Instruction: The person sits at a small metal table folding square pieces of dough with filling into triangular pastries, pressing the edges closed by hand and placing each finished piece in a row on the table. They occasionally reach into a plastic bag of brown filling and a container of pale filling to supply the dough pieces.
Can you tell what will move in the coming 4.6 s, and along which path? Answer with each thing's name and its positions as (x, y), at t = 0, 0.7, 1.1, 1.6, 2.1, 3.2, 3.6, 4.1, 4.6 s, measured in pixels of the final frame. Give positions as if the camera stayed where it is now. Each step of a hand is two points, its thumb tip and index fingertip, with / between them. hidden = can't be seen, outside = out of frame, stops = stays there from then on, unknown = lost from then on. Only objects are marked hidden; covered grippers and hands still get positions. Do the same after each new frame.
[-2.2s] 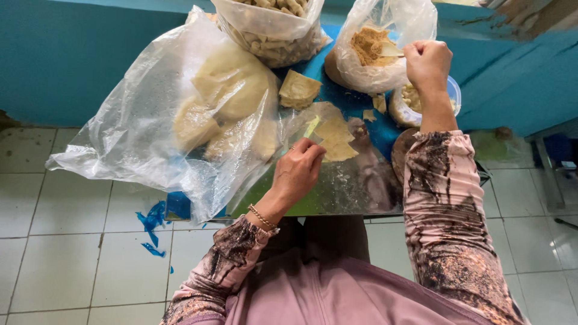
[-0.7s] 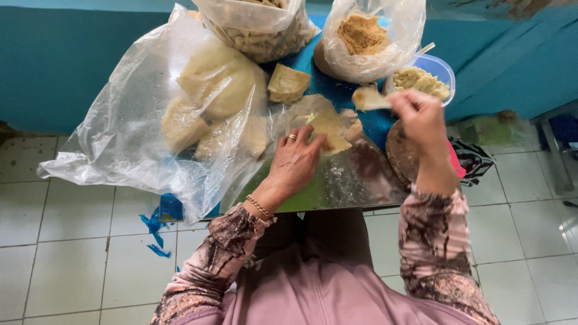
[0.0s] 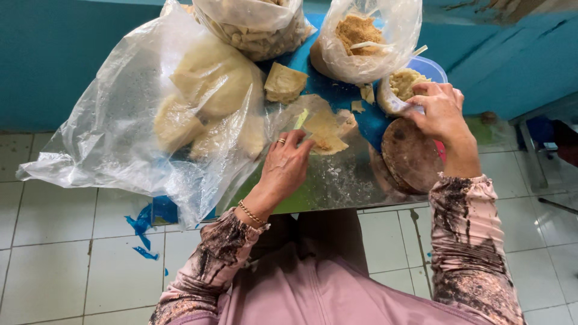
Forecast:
thin dough wrapper: (327, 139) (327, 139) (327, 138) (326, 138) (324, 137) (324, 156) (323, 166) stops
left hand: (304, 156)/(312, 143) (302, 148)/(304, 145) (310, 143)/(303, 137) (310, 138)/(306, 134) (312, 133)/(308, 129) (312, 173)/(315, 169) (314, 173)/(314, 173) (314, 188)/(317, 183) (319, 173)/(315, 174)
right hand: (408, 115)/(410, 105) (341, 142)/(321, 127) (345, 135)/(348, 130) (338, 139)/(346, 130) (339, 131)/(342, 126) (328, 181)/(327, 166) (323, 178)/(326, 173) (329, 189)/(326, 181) (328, 172)/(331, 170)

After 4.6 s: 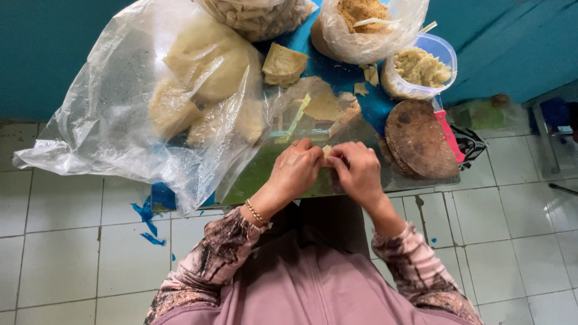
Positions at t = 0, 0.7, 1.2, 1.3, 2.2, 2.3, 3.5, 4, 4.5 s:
thin dough wrapper: (323, 107) (323, 107) (323, 107) (323, 107) (326, 102) (326, 99) (322, 153) stops
left hand: (321, 159)/(317, 161) (321, 154)/(320, 150) (313, 154)/(321, 143) (309, 145)/(314, 138) (312, 107)/(309, 98) (317, 104)/(312, 94) (303, 163)/(303, 160) (305, 167)/(306, 164) (305, 170)/(308, 167)
right hand: (330, 158)/(333, 156) (333, 161)/(331, 155) (333, 149)/(332, 137) (337, 127)/(337, 112) (341, 109)/(347, 106) (339, 102)/(345, 100) (419, 88)/(413, 80) (343, 143)/(324, 135) (425, 64)/(423, 50)

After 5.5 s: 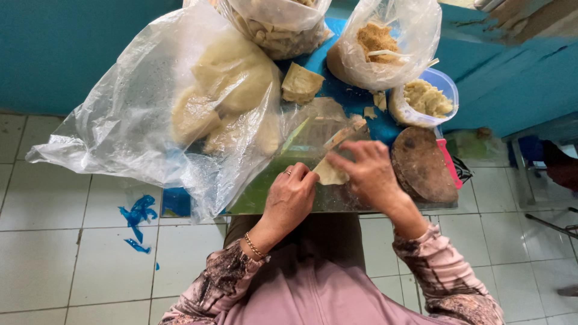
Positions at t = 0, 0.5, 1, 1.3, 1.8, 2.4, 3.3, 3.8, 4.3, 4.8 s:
white plastic spoon: (384, 54) (384, 54) (381, 52) (385, 57) (370, 124) (336, 168) (412, 21) (379, 59) stops
small dough scrap: (369, 113) (369, 113) (369, 113) (369, 113) (369, 113) (369, 113) (369, 113) (368, 113) (338, 167) hidden
left hand: (312, 184)/(314, 181) (312, 186)/(314, 183) (312, 186)/(314, 182) (312, 188)/(315, 184) (312, 172)/(316, 165) (317, 184)/(326, 172) (315, 185)/(321, 171) (316, 180)/(322, 170) (335, 166)/(337, 158) (322, 167)/(321, 164)
right hand: (352, 173)/(332, 157) (414, 133)/(412, 109) (396, 44)/(398, 51) (402, 48)/(400, 58) (389, 127)/(384, 130) (354, 168)/(353, 165) (434, 22)/(432, 22) (366, 113)/(372, 114) (343, 165)/(337, 164) (336, 178)/(335, 171)

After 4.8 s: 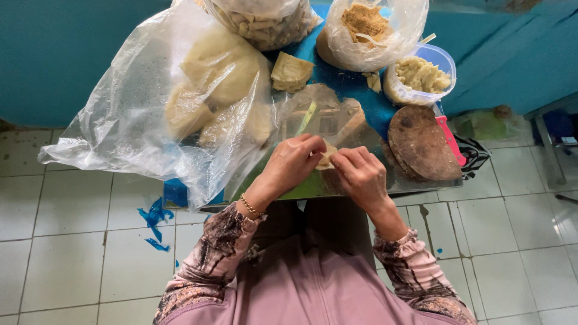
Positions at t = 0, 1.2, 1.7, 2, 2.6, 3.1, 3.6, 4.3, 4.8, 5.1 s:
thin dough wrapper: (327, 156) (326, 156) (320, 156) (319, 156) (323, 151) (322, 151) (323, 149) (325, 149) (322, 147) (324, 133)
left hand: (320, 154)/(319, 151) (321, 165)/(321, 155) (307, 160)/(302, 156) (306, 161)/(302, 159) (311, 171)/(317, 167) (317, 151)/(313, 147) (320, 162)/(319, 160) (316, 154)/(317, 154) (311, 145)/(321, 137) (300, 136)/(309, 127)
right hand: (335, 164)/(333, 157) (338, 159)/(342, 154) (330, 167)/(328, 156) (330, 168)/(326, 158) (326, 169)/(326, 162) (331, 158)/(324, 153) (328, 159)/(330, 153) (329, 153)/(331, 148) (334, 163)/(330, 142) (327, 138)/(325, 118)

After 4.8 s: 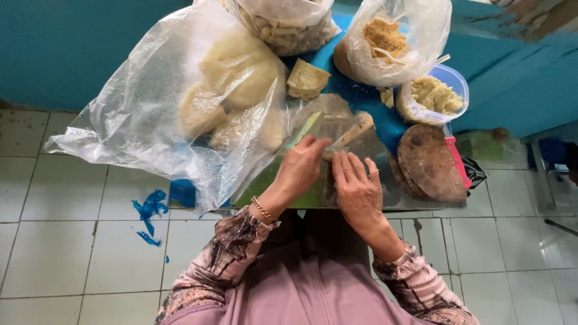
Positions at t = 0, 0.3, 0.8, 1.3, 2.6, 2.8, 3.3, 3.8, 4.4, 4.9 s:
thin dough wrapper: (329, 157) (333, 143) hidden hidden hidden hidden hidden hidden hidden hidden
thin dough wrapper: hidden hidden hidden (303, 77) (358, 100) (338, 153) (338, 160) stops
larger dough scrap: (387, 97) (387, 97) (387, 97) (387, 97) (387, 97) (387, 97) (387, 97) (378, 113) (370, 165) (380, 153)
left hand: (318, 154)/(328, 147) (309, 144)/(318, 136) (311, 154)/(320, 144) (311, 153)/(321, 145) (309, 125)/(315, 101) (309, 163)/(323, 147) (304, 173)/(315, 157) (310, 164)/(318, 155) (355, 160)/(359, 151) (371, 151)/(374, 149)
right hand: (340, 173)/(338, 152) (335, 148)/(334, 128) unknown

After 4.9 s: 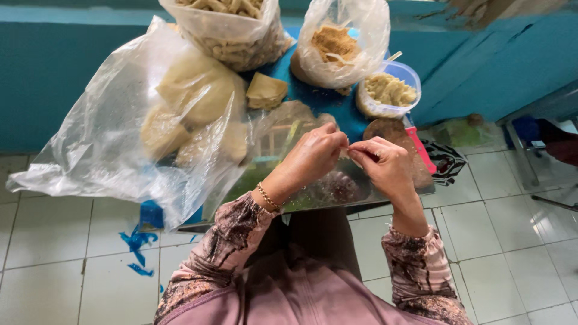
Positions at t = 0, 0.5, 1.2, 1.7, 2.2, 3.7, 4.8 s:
white plastic spoon: (335, 58) (335, 58) (335, 58) (335, 58) (335, 58) (340, 55) (315, 156)
larger dough scrap: (347, 150) (355, 105) (352, 117) stops
left hand: (340, 149)/(342, 147) (348, 118)/(356, 116) (289, 172)/(294, 164) (299, 187)/(303, 173) (299, 185)/(305, 174) (298, 185)/(302, 175) (300, 177)/(310, 163)
right hand: (353, 153)/(353, 147) (354, 158)/(351, 154) (307, 162)/(310, 160) (362, 136)/(370, 120) (383, 116)/(369, 101) (351, 41)/(353, 45) (333, 152)/(333, 150)

